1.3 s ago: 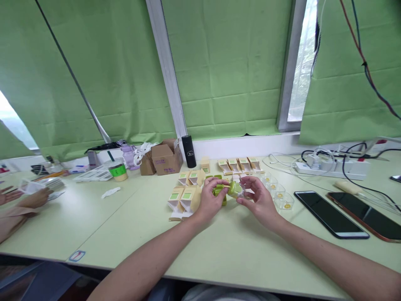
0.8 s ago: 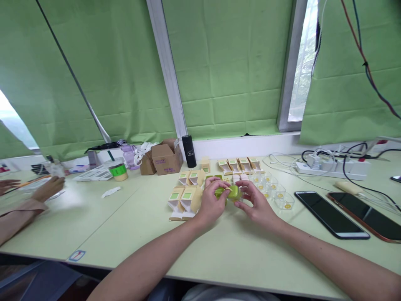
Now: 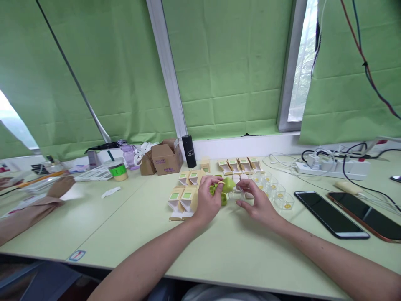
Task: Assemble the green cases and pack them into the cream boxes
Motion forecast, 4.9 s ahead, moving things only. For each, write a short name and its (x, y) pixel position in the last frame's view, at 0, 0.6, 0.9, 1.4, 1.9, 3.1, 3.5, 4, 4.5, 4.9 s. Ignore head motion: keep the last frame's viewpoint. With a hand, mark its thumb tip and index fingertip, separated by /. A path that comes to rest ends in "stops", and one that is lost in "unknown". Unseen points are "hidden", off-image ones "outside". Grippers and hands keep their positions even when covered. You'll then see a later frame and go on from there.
clear plastic cover: (240, 194) (248, 192) (270, 202) (271, 203) hidden hidden hidden hidden hidden hidden
small yellow clip: (221, 182) (215, 177) (215, 178) (216, 178) hidden (225, 192) hidden hidden hidden hidden
left hand: (222, 183)/(221, 186) (218, 178)/(215, 181) (219, 178)/(216, 181) (221, 178)/(216, 182) (221, 182)/(218, 186) (225, 183)/(220, 185) (231, 189)/(229, 184) (233, 191)/(233, 184) (230, 191)/(235, 185) (228, 190)/(234, 184)
right hand: (238, 200)/(238, 187) (252, 192)/(251, 194) (274, 199)/(271, 203) (279, 200)/(274, 199) (242, 188)/(230, 180) (234, 197)/(238, 185) (233, 196)/(238, 184) (236, 196)/(233, 185) (236, 195)/(229, 186) (234, 193)/(229, 187)

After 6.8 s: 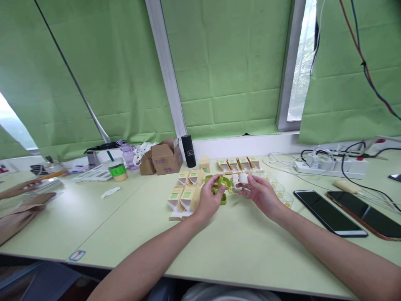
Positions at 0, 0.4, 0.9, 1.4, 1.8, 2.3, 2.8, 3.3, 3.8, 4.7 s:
green plastic case: (225, 182) (224, 181) (224, 181) (223, 182) (223, 181) (223, 182) (223, 182) (224, 182) (228, 183) (236, 188)
white rounded insert: (243, 178) (244, 178) (246, 180) (243, 183) (238, 191) (237, 193) (237, 194) (239, 193) (239, 192) hidden
left hand: (227, 185)/(223, 176) (224, 184)/(221, 175) (224, 184)/(221, 175) (224, 184)/(221, 175) (224, 184)/(221, 176) (223, 185)/(221, 176) (223, 185)/(221, 176) (225, 186)/(222, 177) (231, 188)/(224, 179) (235, 189)/(230, 184)
right hand: (247, 176)/(244, 180) (247, 177)/(243, 176) (240, 183)/(243, 175) (243, 189)/(239, 175) (246, 195)/(234, 189) (245, 196)/(234, 189) (246, 195)/(236, 188) (247, 193)/(238, 188) (238, 193)/(234, 182) (235, 194)/(235, 181)

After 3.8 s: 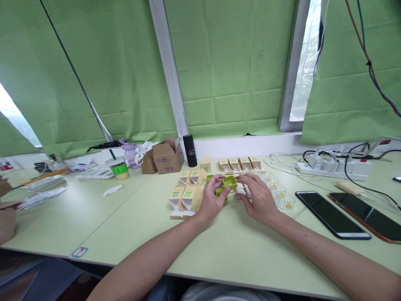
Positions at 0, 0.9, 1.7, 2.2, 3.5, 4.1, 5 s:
green plastic case: (230, 182) (238, 187) (239, 188) (239, 190) (236, 192) (237, 184) (233, 189)
small yellow clip: hidden (242, 190) (230, 186) (230, 188) (229, 191) hidden hidden
left hand: (233, 187)/(226, 179) (237, 189)/(232, 184) (234, 190)/(231, 183) (232, 190)/(233, 186) (230, 191)/(230, 193) (232, 192)/(229, 182) (234, 195)/(234, 182)
right hand: (240, 192)/(236, 182) (237, 194)/(237, 181) (236, 195)/(236, 181) (236, 196)/(235, 182) (234, 199)/(232, 185) (239, 189)/(235, 173) (242, 190)/(236, 186)

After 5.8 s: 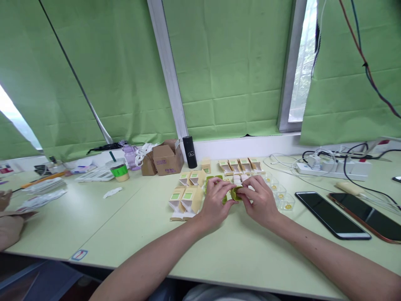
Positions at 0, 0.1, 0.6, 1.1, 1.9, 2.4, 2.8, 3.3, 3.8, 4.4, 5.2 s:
green plastic case: (235, 193) (235, 193) (234, 192) (234, 191) (233, 190) (223, 180) (217, 176) (216, 176) (216, 179) (220, 177) (213, 192)
left hand: (237, 199)/(238, 187) (237, 199)/(238, 186) (235, 197)/(237, 185) (233, 196)/(235, 183) (232, 195)/(235, 183) (222, 186)/(221, 174) (217, 181)/(213, 170) (217, 181)/(212, 171) (216, 176)/(214, 177) (216, 176)/(219, 182) (207, 196)/(206, 203)
right hand: (242, 192)/(237, 194) (242, 192)/(237, 194) (242, 191)/(237, 195) (241, 191)/(237, 194) (241, 191)/(237, 195) (240, 191)/(236, 194) (234, 190)/(232, 194) (229, 190)/(229, 193) (233, 208)/(233, 212) (232, 213)/(234, 219) (233, 211)/(231, 215)

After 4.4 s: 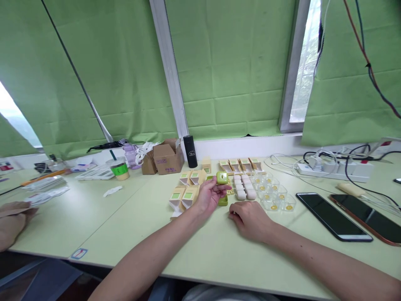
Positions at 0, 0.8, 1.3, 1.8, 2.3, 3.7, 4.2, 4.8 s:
green plastic case: (222, 177) (215, 192) (210, 200) (212, 199) (213, 200) (213, 200) (213, 200) hidden
cream cardboard box: (207, 167) (207, 167) (207, 167) (207, 167) (207, 167) (210, 165) (236, 177) (242, 208)
left hand: (217, 176)/(220, 182) (208, 196)/(207, 203) (208, 204)/(206, 212) (206, 204)/(206, 210) (207, 198)/(207, 195) (214, 162)/(208, 154) (231, 180)/(228, 172) (234, 212)/(238, 193)
right hand: (234, 214)/(235, 219) (234, 212)/(232, 215) (233, 212)/(227, 209) (233, 212)/(227, 208) (235, 211)/(232, 211) (238, 208)/(234, 208) (259, 178)/(253, 176) (252, 192)/(242, 187)

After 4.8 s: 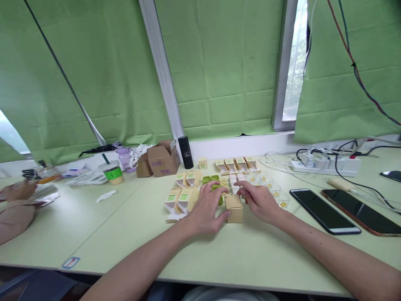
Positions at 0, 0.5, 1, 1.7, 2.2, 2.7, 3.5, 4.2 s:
cream cardboard box: (234, 208) (232, 209) (232, 209) (234, 210) (234, 209) (227, 194) (228, 197) (227, 198)
left hand: (227, 213)/(230, 194) (220, 206)/(222, 191) (227, 214)/(227, 193) (222, 212)/(225, 197) (235, 217)/(227, 203) (226, 203)/(221, 187) (223, 202)/(227, 199) (222, 203)/(226, 204)
right hand: (244, 192)/(235, 187) (242, 190)/(235, 190) (239, 190)/(233, 187) (243, 186)/(238, 187) (243, 187)/(238, 187) (240, 194)/(236, 184) (236, 202)/(232, 185) (235, 205)/(231, 186)

